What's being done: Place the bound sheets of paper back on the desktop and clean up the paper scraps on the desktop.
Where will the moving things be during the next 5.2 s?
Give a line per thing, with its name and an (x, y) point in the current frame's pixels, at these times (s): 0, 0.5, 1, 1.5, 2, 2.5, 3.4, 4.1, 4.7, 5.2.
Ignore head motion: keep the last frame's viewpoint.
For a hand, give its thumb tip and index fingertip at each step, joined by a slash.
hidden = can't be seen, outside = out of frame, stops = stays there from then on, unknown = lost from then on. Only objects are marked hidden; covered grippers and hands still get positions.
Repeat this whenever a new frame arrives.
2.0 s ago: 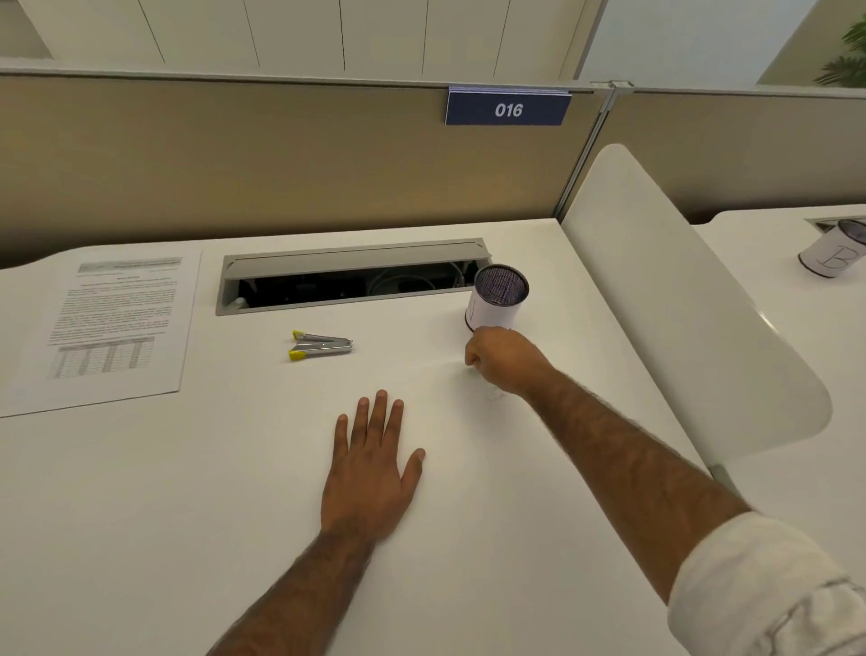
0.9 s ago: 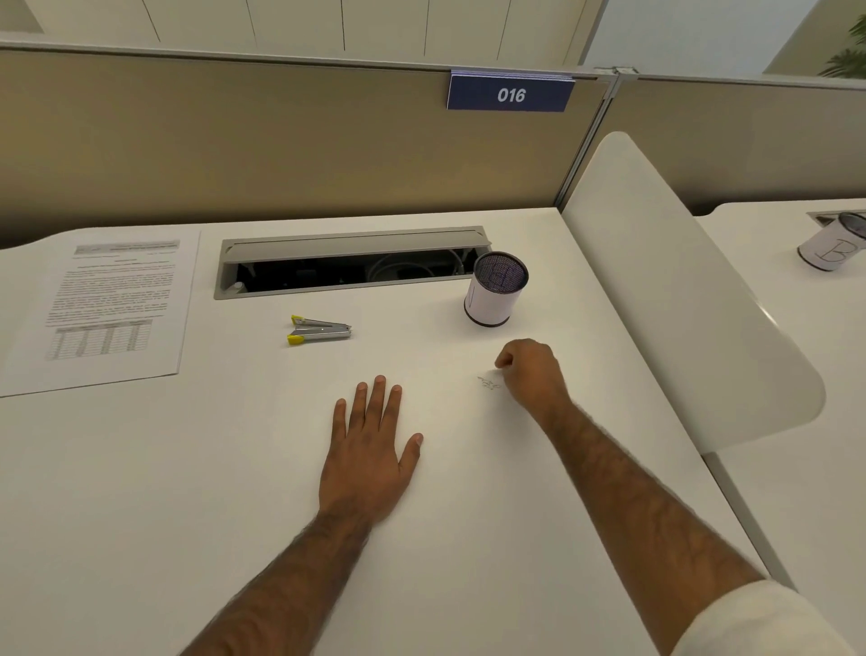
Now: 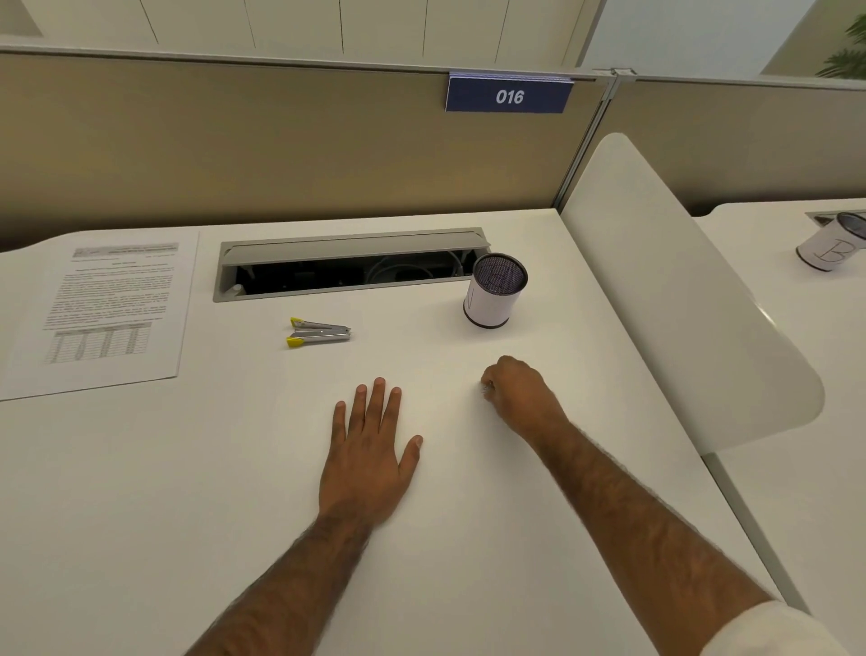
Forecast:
tiny paper scraps: (486, 385) (486, 388) (514, 270) (497, 263) hidden hidden hidden hidden hidden hidden
tiny paper scraps: hidden hidden (486, 390) (486, 390) (486, 390) (486, 390) (474, 393) (512, 300) (503, 264) (497, 256)
right hand: (494, 387)/(490, 390) (497, 385)/(490, 386) (522, 268)/(518, 271) (522, 259)/(500, 262) (498, 363)/(479, 366) (520, 394)/(510, 395) (486, 389)/(483, 395) (516, 304)/(515, 303) (508, 264)/(509, 263) (511, 251)/(502, 255)

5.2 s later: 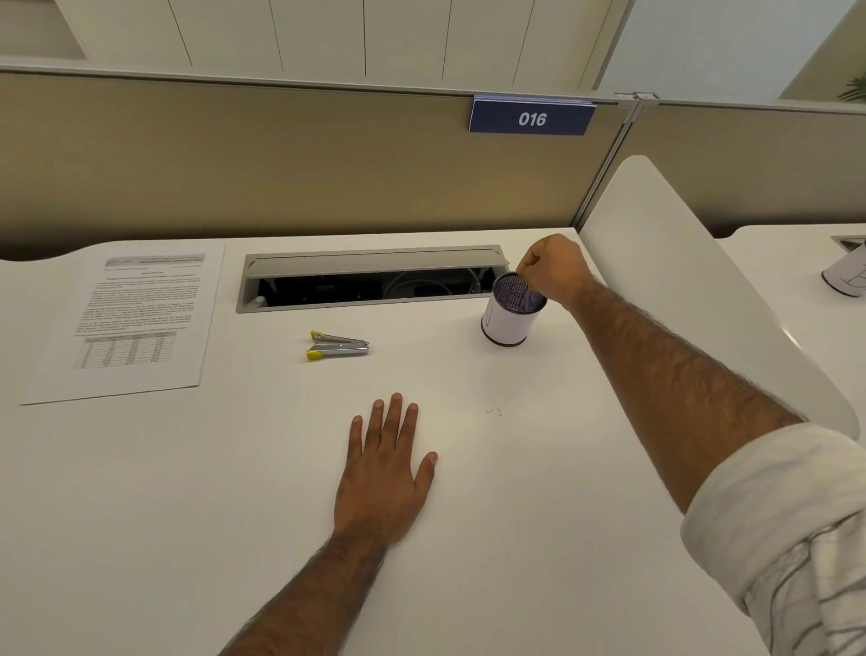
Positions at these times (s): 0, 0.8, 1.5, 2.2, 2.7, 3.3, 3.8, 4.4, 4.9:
tiny paper scraps: (495, 411) (495, 411) (490, 409) (484, 408) (530, 299) hidden hidden hidden hidden
right hand: (532, 271)/(523, 275) (522, 374)/(507, 375) (503, 408)/(494, 403) (498, 406)/(496, 408) (539, 297)/(538, 299) (532, 280)/(529, 273) (504, 404)/(500, 404) (505, 391)/(510, 400) (514, 395)/(511, 399)

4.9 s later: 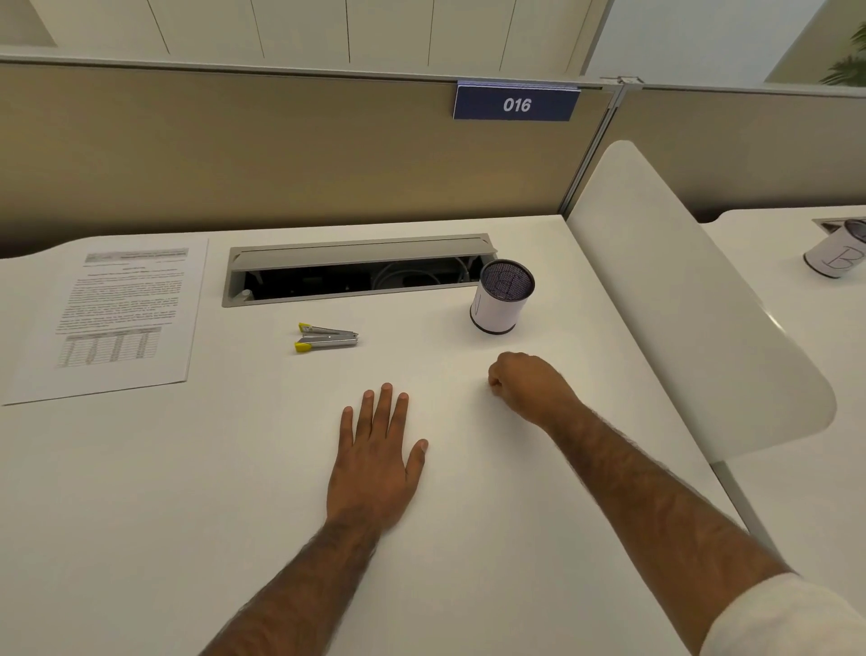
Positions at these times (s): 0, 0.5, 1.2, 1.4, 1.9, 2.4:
tiny paper scrap: (491, 388) (484, 380) (521, 272) (522, 268) hidden hidden
right hand: (503, 382)/(501, 386) (500, 381)/(498, 383) (531, 273)/(526, 280) (531, 267)/(527, 265) (507, 381)/(504, 388) (505, 390)/(500, 388)

